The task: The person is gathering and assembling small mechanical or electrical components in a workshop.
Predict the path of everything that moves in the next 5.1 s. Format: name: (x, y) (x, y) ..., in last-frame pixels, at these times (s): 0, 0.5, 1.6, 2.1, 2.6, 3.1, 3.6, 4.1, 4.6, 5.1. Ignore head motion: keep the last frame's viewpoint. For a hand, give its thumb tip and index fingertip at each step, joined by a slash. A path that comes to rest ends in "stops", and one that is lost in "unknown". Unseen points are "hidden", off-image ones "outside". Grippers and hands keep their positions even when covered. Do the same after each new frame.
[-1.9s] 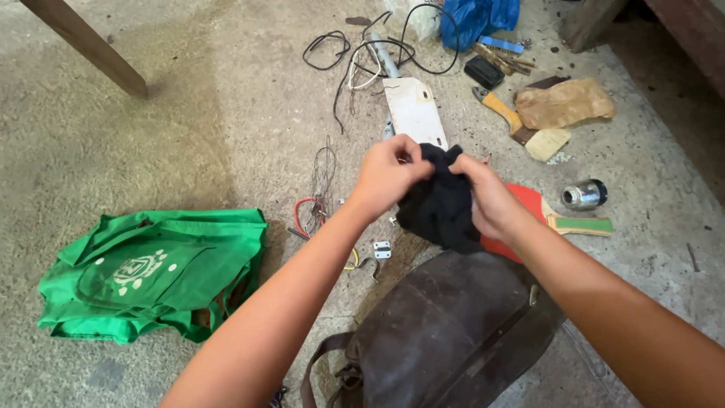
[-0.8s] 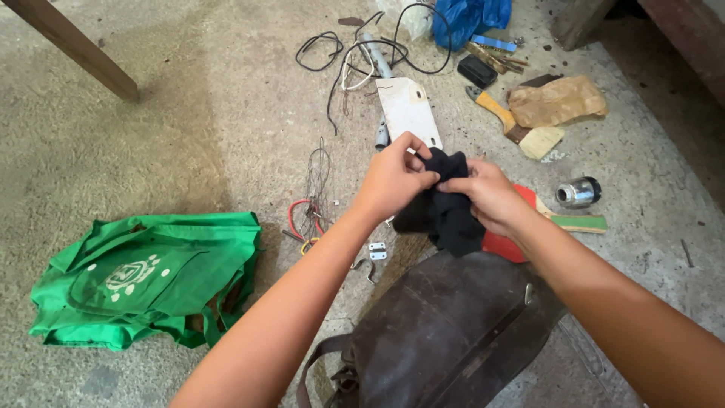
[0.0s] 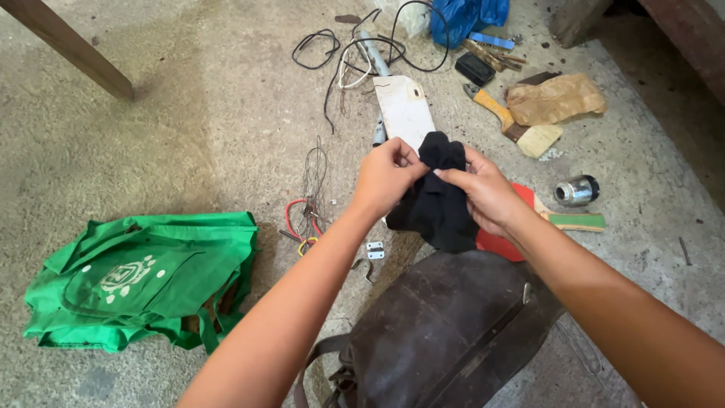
black cloth: (437, 198) (441, 204) (436, 226) (438, 216) (439, 207) (436, 192) (430, 188) (429, 172) (418, 192) (448, 182)
left hand: (425, 166)/(411, 158) (430, 178)/(434, 166) (352, 272)/(356, 268) (373, 250)/(375, 248) (421, 199)/(420, 200) (401, 178)/(407, 188) (405, 174)/(403, 182) (419, 173)/(421, 162) (402, 153)/(407, 168) (421, 139)/(414, 145)
right hand: (442, 172)/(437, 153) (448, 175)/(438, 167) (457, 190)/(442, 210) (459, 174)/(436, 202) (446, 194)/(430, 188) (450, 175)/(435, 170) (446, 183)/(437, 170) (446, 163)/(437, 136) (430, 152)/(418, 137) (453, 141)/(449, 126)

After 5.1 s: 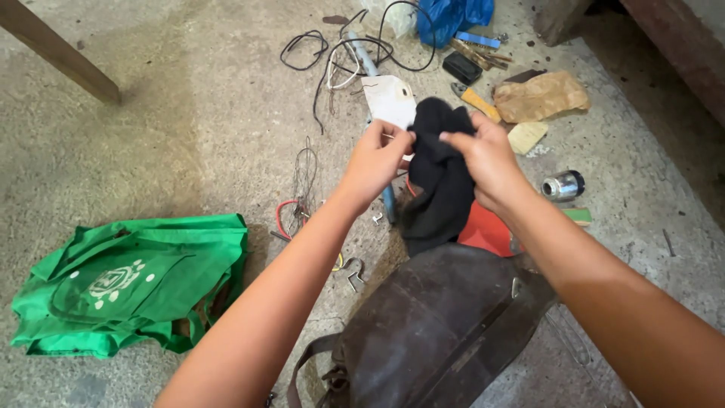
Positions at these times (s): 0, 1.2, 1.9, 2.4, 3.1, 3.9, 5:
black cloth: (439, 176) (442, 195) (480, 192) (505, 196) (511, 204) (510, 201) (551, 206)
short blue tube: (390, 204) (390, 204) (390, 204) (390, 204) (397, 190) (380, 166) (375, 202)
left hand: (412, 134)/(405, 140) (414, 165)/(414, 164) (433, 173)/(422, 165) (377, 249)/(378, 247) (402, 227)/(408, 206) (375, 190)/(362, 172) (484, 201)/(478, 196)
right hand: (443, 136)/(439, 121) (443, 149)/(431, 140) (481, 155)/(472, 148) (525, 147)/(520, 145) (551, 161)/(544, 158) (540, 157)/(529, 152) (584, 166)/(605, 153)

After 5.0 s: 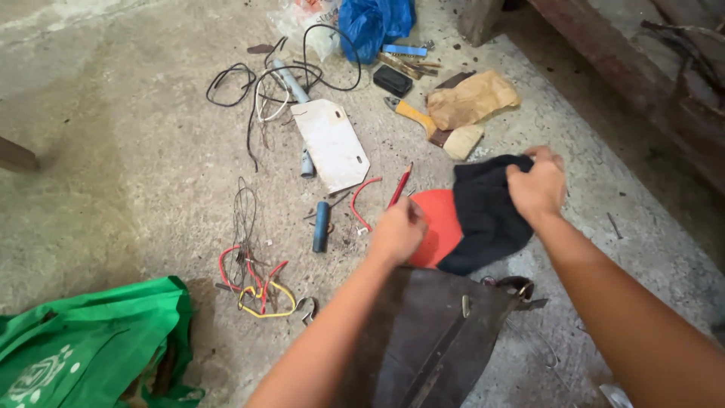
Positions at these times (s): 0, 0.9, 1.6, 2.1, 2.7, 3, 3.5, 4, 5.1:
black cloth: (491, 211) (403, 202) (353, 238) (350, 213) (364, 274) (379, 265) (351, 206) (379, 231) (401, 240)
silver and black metal cylinder: hidden hidden (288, 196) (331, 218) (365, 202) (377, 195) (318, 152) (340, 197) (359, 204)
left hand: (422, 219)/(416, 214) (349, 157)/(348, 141) (288, 166)/(311, 185) (329, 187)/(336, 201) (379, 241)/(351, 170) (395, 242)/(366, 171) (351, 167)/(294, 145) (331, 176)/(354, 201) (381, 230)/(360, 185)
right hand: (512, 167)/(530, 151) (408, 203)/(385, 165) (378, 216)/(376, 166) (382, 147)/(332, 177) (368, 157)/(347, 183) (393, 152)/(378, 166) (374, 144)/(355, 136) (377, 152)/(370, 155) (395, 157)/(401, 179)

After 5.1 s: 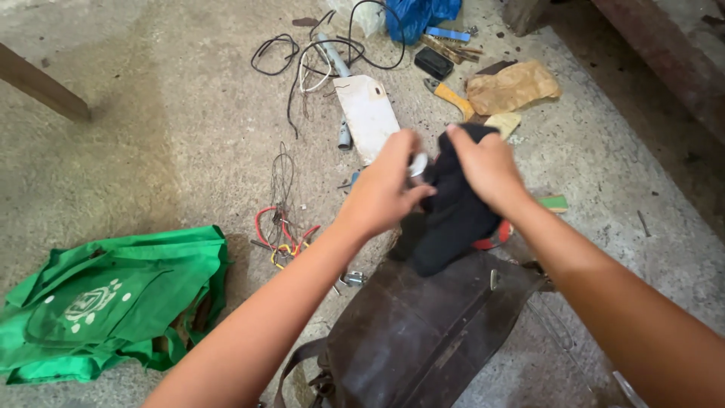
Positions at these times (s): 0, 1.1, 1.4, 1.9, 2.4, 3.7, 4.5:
black cloth: (453, 206) (468, 219) (468, 219) (468, 219) hidden hidden hidden
silver and black metal cylinder: (417, 168) (439, 143) (538, 86) hidden hidden hidden hidden
left hand: (436, 194)/(421, 149) (444, 172)/(442, 124) (527, 122)/(526, 56) unknown
right hand: (453, 127)/(453, 151) (446, 137)/(442, 111) (530, 91)/(535, 59) unknown

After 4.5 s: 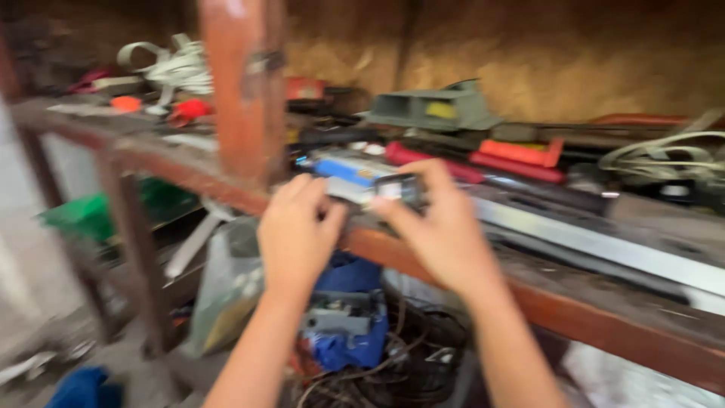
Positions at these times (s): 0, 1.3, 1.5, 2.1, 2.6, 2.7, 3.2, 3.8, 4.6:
silver and black metal cylinder: (397, 194) (697, 152) outside outside outside outside outside hidden hidden
left hand: (341, 204)/(323, 211) (550, 204)/(530, 187) (668, 232)/(652, 193) (691, 232)/(672, 201) (673, 246)/(655, 222) (673, 253)/(651, 240) (644, 229)/(620, 229) (585, 259)/(569, 260) outside
right hand: (375, 205)/(400, 179) (646, 155)/outside outside outside (676, 272)/(694, 218) (709, 257)/(713, 221) (698, 243)/(724, 217) (669, 340)/(696, 288) outside

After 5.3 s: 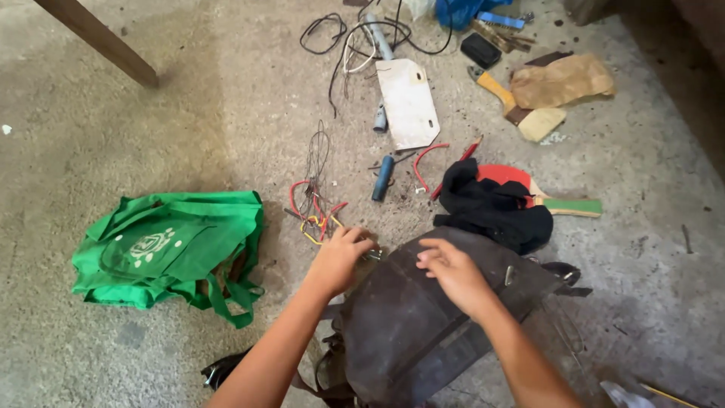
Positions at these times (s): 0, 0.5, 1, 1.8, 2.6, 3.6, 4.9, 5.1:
small silver hinge plate: (375, 253) (375, 253) (375, 253) (375, 253) (387, 234) (453, 258) stops
curved metal clamp: hidden hidden (404, 242) (436, 261) (443, 255) (458, 261) stops
tiny white metal clip: (420, 190) (420, 190) (420, 190) (420, 190) (420, 190) (420, 190) (419, 209) (446, 232)
short curved red wire: (417, 159) (417, 159) (417, 159) (417, 159) (417, 159) (417, 159) (400, 179) (400, 188)
left hand: (368, 263)/(373, 247) (356, 248)/(363, 239) (391, 247)/(396, 233) (358, 241)/(360, 237) (378, 237)/(382, 230) (405, 209)/(415, 202) (426, 211)/(427, 205) (441, 237)/(444, 227)
right hand: (422, 260)/(417, 248) (436, 250)/(428, 245) (446, 238)/(427, 229) (435, 250)/(422, 244) (463, 239)/(427, 234) (470, 241)/(438, 238) (494, 241)/(446, 226) (490, 240)/(446, 227)

